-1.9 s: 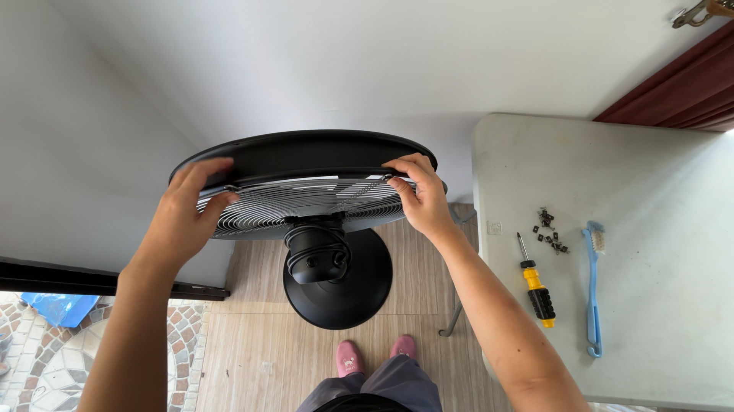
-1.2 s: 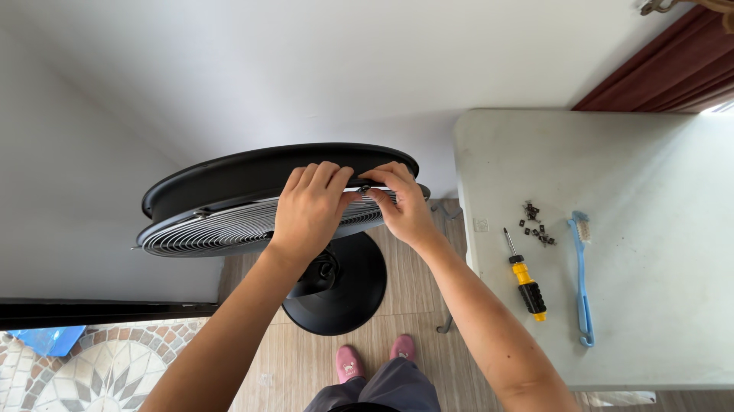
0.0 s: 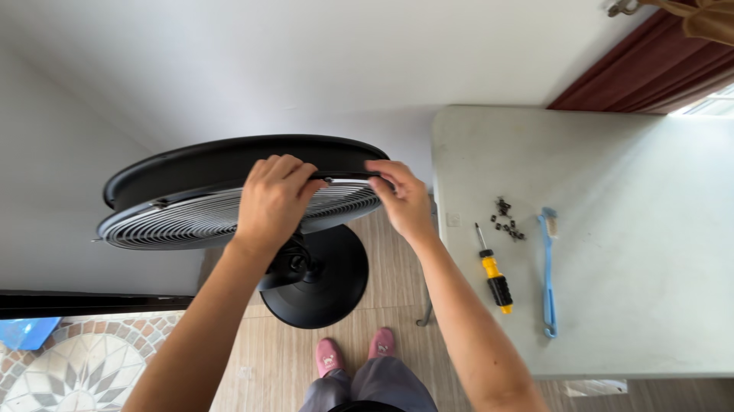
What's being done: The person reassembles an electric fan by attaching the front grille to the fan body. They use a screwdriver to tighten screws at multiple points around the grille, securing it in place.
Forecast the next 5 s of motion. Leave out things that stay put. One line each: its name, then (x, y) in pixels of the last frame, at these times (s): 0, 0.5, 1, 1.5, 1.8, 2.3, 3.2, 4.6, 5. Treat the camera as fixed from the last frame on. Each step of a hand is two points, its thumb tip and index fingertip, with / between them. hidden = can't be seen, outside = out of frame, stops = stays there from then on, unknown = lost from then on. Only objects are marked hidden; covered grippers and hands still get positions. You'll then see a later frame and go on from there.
yellow and black screwdriver: (492, 270) (487, 264) (477, 253) (384, 258) (369, 262) (361, 259) (351, 260) (331, 274) (330, 272)
black pedestal fan: (243, 204) (246, 204) (246, 208) (246, 219) (246, 221) (243, 219) (243, 218) (239, 218) (237, 215)
right hand: (371, 180)/(369, 164) (472, 258)/(492, 245) (467, 265)/(478, 259) (369, 276)/(382, 234) (362, 277)/(369, 237) (357, 276)/(364, 236) (343, 269)/(357, 235) (346, 264)/(330, 261) (349, 255)/(337, 255)

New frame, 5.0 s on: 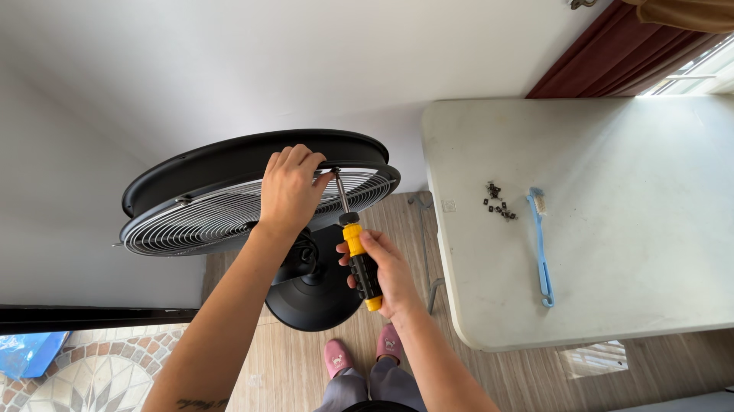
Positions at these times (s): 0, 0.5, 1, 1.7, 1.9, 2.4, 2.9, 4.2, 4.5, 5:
black pedestal fan: (259, 204) (254, 201) (250, 202) (247, 202) (248, 202) (246, 203) stops
right hand: (366, 233)/(354, 236) (363, 242)/(354, 228) (349, 256)/(360, 236) (366, 242)/(353, 232) (338, 265)/(355, 237) (354, 254)/(354, 237) (373, 243)/(342, 241) (374, 240)/(352, 244) (347, 254)/(361, 232) (378, 238)/(364, 222)

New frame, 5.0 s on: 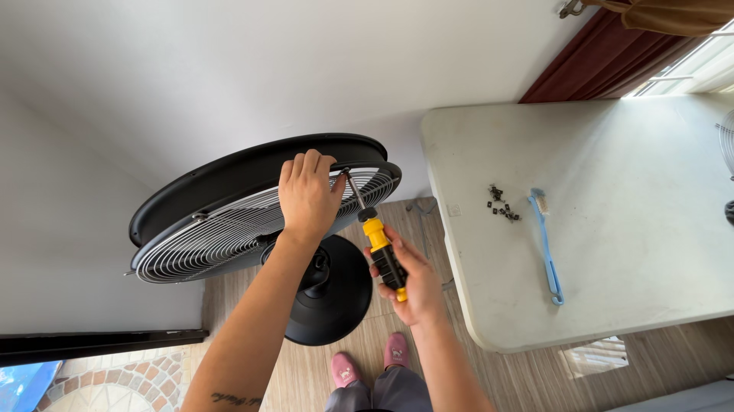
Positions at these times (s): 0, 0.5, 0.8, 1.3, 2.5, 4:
yellow and black screwdriver: (377, 236) (377, 236) (381, 236) (379, 235) (462, 223) (499, 246)
left hand: (342, 176)/(333, 162) (342, 175)/(333, 163) (343, 176)/(333, 163) (343, 175)/(335, 163) (404, 222)/(399, 204) (471, 245)/(465, 235)
right hand: (401, 242)/(385, 228) (375, 260)/(385, 232) (385, 247)/(389, 230) (402, 239)/(373, 240) (472, 223)/(455, 220) (502, 239)/(507, 223)

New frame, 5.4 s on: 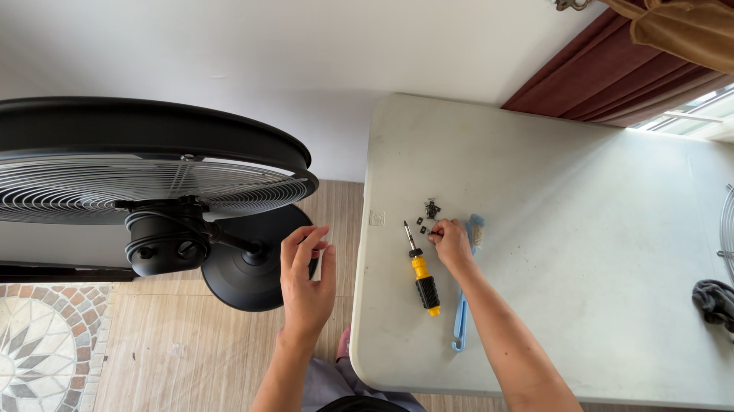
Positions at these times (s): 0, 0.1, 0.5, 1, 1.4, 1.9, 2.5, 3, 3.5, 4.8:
small black grille clip: (431, 233) (431, 233) (431, 236) (422, 234) (413, 232) (398, 229) (370, 258) (378, 264) (390, 273) (310, 251)
small metal screw: hidden hidden hidden (433, 224) (438, 226) (401, 219) (385, 249) (388, 269) (393, 275) hidden
left hand: (331, 247)/(326, 229) (330, 248)/(326, 230) (335, 246)/(333, 229) (340, 246)/(337, 228) (345, 247)/(342, 230) (376, 245)/(380, 232) (364, 269)/(368, 261) (367, 277)/(374, 266) (386, 284)/(385, 274) (299, 257)/(301, 248)
right hand: (431, 236)/(435, 231) (429, 237)/(436, 231) (428, 239)/(437, 234) (435, 224)/(442, 221) (440, 227)/(441, 228) (404, 226)/(402, 224) (392, 260)/(391, 251) (394, 282)/(395, 263) (403, 279)/(397, 271) (320, 259)/(317, 249)

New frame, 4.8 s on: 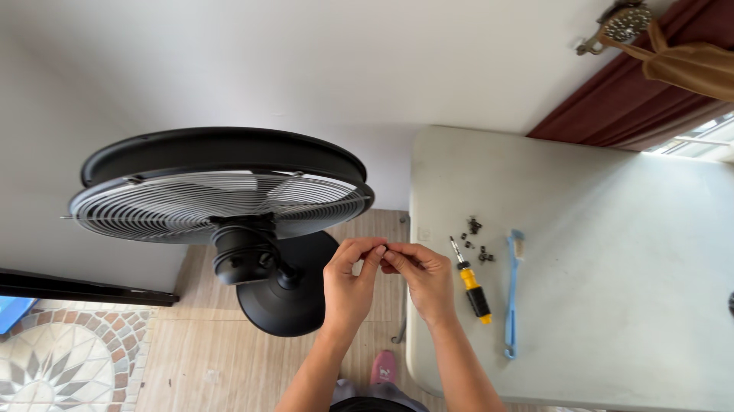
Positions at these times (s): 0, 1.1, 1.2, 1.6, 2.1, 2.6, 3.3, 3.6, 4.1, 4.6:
small black grille clip: (385, 246) (327, 227) (331, 224) (376, 196) (395, 214) (407, 233) (399, 233) (386, 215) (379, 209) (377, 207)
left hand: (381, 249)/(382, 242) (253, 240)/(257, 230) (244, 238)/(247, 228) (204, 234)/(206, 224) (285, 232)/(289, 223) (312, 242)/(320, 228) (339, 201)/(360, 178) (337, 191)/(358, 173) (338, 186)/(358, 169) (339, 186)/(354, 174)
right hand: (391, 255)/(387, 246) (332, 232)/(329, 224) (337, 228)/(335, 220) (381, 200)/(378, 194) (398, 220)/(396, 214) (410, 238)/(409, 234) (402, 237)/(401, 230) (388, 218)/(388, 215) (381, 211)/(380, 208) (379, 209)/(378, 207)

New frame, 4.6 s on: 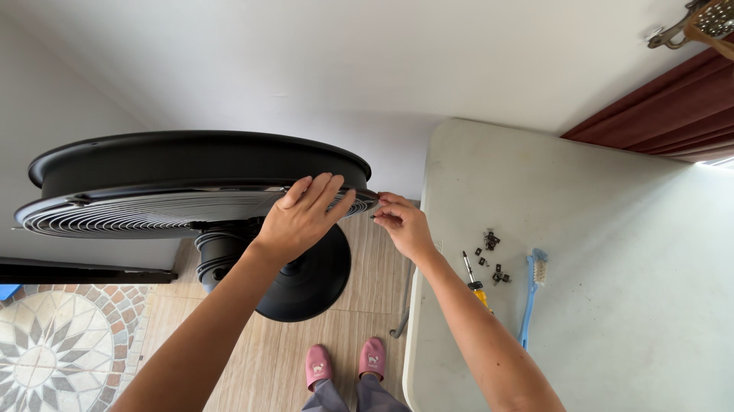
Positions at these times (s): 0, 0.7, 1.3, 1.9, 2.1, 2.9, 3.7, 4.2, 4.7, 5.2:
small black grille clip: (374, 216) (370, 210) (369, 215) (366, 215) (367, 217) (366, 216) (365, 215) (364, 217) (371, 232) (355, 267)
left hand: (328, 200)/(346, 188) (336, 190)/(336, 183) (343, 193)/(354, 175) (342, 193)/(353, 176) (345, 193)/(354, 176) (344, 195)/(354, 177) (342, 197)/(352, 180) (346, 203)/(358, 188) (302, 270)/(305, 256) (274, 304)/(280, 292)
right hand: (376, 219)/(375, 216) (374, 211)/(373, 208) (372, 217)/(372, 216) (369, 218)/(370, 218) (368, 219)/(369, 219) (367, 218)/(369, 217) (368, 216)/(370, 216) (365, 218)/(368, 219) (372, 238)/(374, 234) (355, 275)/(357, 268)

